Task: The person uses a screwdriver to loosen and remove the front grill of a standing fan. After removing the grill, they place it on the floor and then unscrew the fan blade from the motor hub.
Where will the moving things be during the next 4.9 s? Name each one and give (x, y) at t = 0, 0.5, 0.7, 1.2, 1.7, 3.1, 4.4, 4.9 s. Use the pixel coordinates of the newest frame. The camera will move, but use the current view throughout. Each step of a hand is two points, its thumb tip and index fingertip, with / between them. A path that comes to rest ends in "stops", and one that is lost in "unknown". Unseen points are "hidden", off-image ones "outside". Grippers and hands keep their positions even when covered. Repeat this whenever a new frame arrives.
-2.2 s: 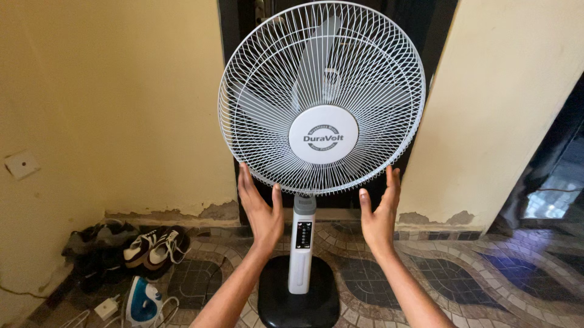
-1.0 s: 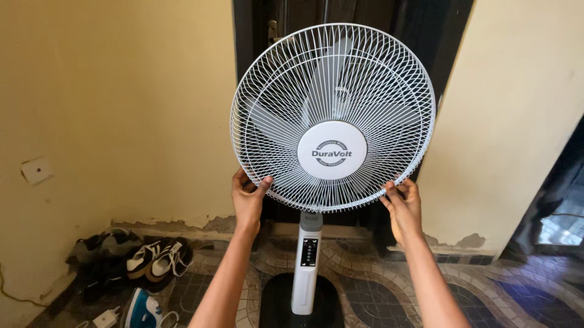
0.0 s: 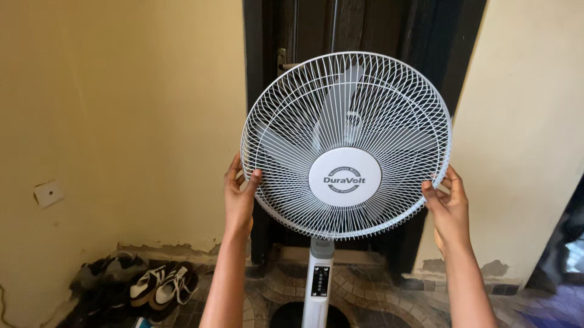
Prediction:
screwdriver with red and white flag-pattern handle: hidden hidden hidden hidden hidden outside (362, 256) (361, 248)
left hand: (259, 170)/(240, 153) (268, 185)/(247, 162) (276, 196)/(254, 172) (282, 211)/(264, 182) (313, 231)/(300, 213) outside (322, 248)/(322, 250) (323, 246)/(326, 245)
right hand: (425, 183)/(439, 165) (417, 193)/(430, 182) (407, 205)/(413, 200) (393, 219)/(401, 211) (359, 233)/(364, 226) outside (378, 244)/(374, 253) (377, 246)/(377, 241)

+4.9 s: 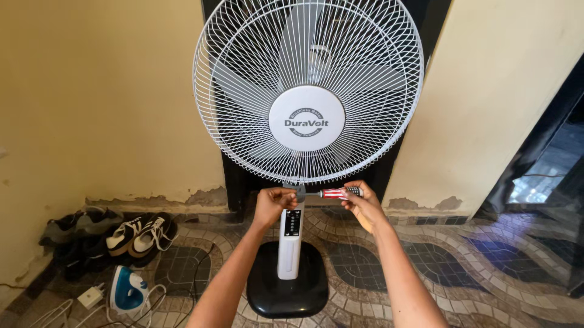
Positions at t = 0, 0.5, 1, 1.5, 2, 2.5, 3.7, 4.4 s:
screwdriver with red and white flag-pattern handle: (330, 194) (335, 194) (344, 190) (342, 191) (345, 185) (339, 195) (379, 171) (381, 169)
left hand: (293, 195)/(295, 193) (297, 196)/(294, 196) (293, 187)/(296, 186) (292, 186)/(296, 184) (292, 185)/(296, 185) (292, 184)/(296, 185) (238, 149)/(223, 141) (235, 150)/(217, 138)
right hand: (345, 192)/(346, 187) (353, 188)/(352, 190) (360, 185)/(360, 187) (362, 181)/(362, 194) (360, 186)/(361, 177) (351, 195)/(349, 197) (364, 165)/(369, 159) (376, 158)/(372, 156)

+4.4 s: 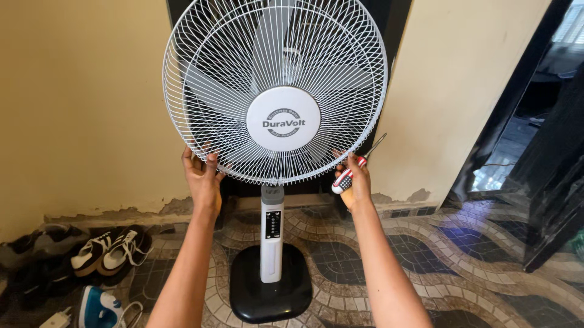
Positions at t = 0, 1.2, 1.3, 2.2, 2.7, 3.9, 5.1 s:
screwdriver with red and white flag-pattern handle: (357, 165) (319, 191) stops
left hand: (212, 154)/(192, 143) (271, 187)/(277, 186) stops
right hand: (352, 155)/(348, 154) (321, 201)/(321, 187) (322, 201)/(323, 188) (323, 198)/(330, 187) (325, 201)/(335, 190) (324, 199)/(329, 184) (324, 196)/(336, 183)

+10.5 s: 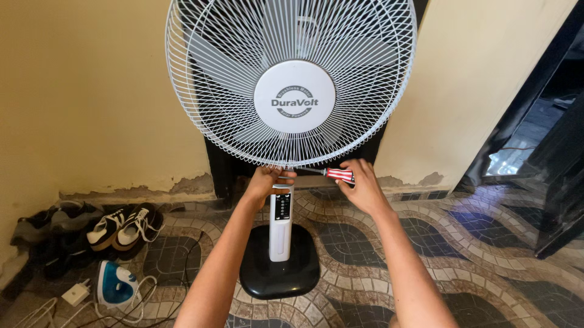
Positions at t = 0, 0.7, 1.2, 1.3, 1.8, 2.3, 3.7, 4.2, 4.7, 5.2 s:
screwdriver with red and white flag-pattern handle: (333, 173) (360, 173) (378, 151) (379, 151) (384, 146) (347, 177) (338, 165) stops
left hand: (278, 166)/(286, 171) (212, 141)/(223, 134) (223, 137)/(220, 136) (224, 136)/(221, 134) (217, 132)/(205, 127) (240, 161)/(247, 155) (281, 166)/(290, 169) (284, 169)/(290, 171) stops
right hand: (340, 182)/(344, 168) (350, 177)/(352, 172) (357, 148)/(360, 142) (359, 148)/(362, 143) (362, 143)/(367, 137) (341, 184)/(341, 178) (346, 163)/(351, 161) (360, 155)/(357, 165) (359, 166)/(359, 151) (352, 167)/(351, 159)

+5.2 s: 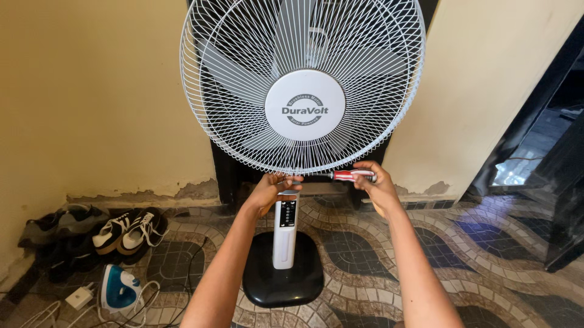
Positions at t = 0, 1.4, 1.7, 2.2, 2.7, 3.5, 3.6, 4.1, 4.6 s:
screwdriver with red and white flag-pattern handle: (343, 175) (343, 191) (376, 181) (382, 158) (357, 185) (339, 186) (338, 184) (337, 183) (337, 188)
left hand: (290, 179)/(296, 179) (285, 177)/(288, 175) (219, 154)/(229, 146) (230, 145)/(219, 141) (250, 166)/(259, 162) (284, 173)/(294, 176) stops
right hand: (355, 176)/(354, 168) (343, 205)/(352, 189) (359, 179)/(362, 178) (364, 154)/(365, 144) (345, 194)/(351, 183) (340, 195)/(335, 181) (340, 193)/(335, 180) (348, 182)/(351, 189) (349, 183)/(344, 189)

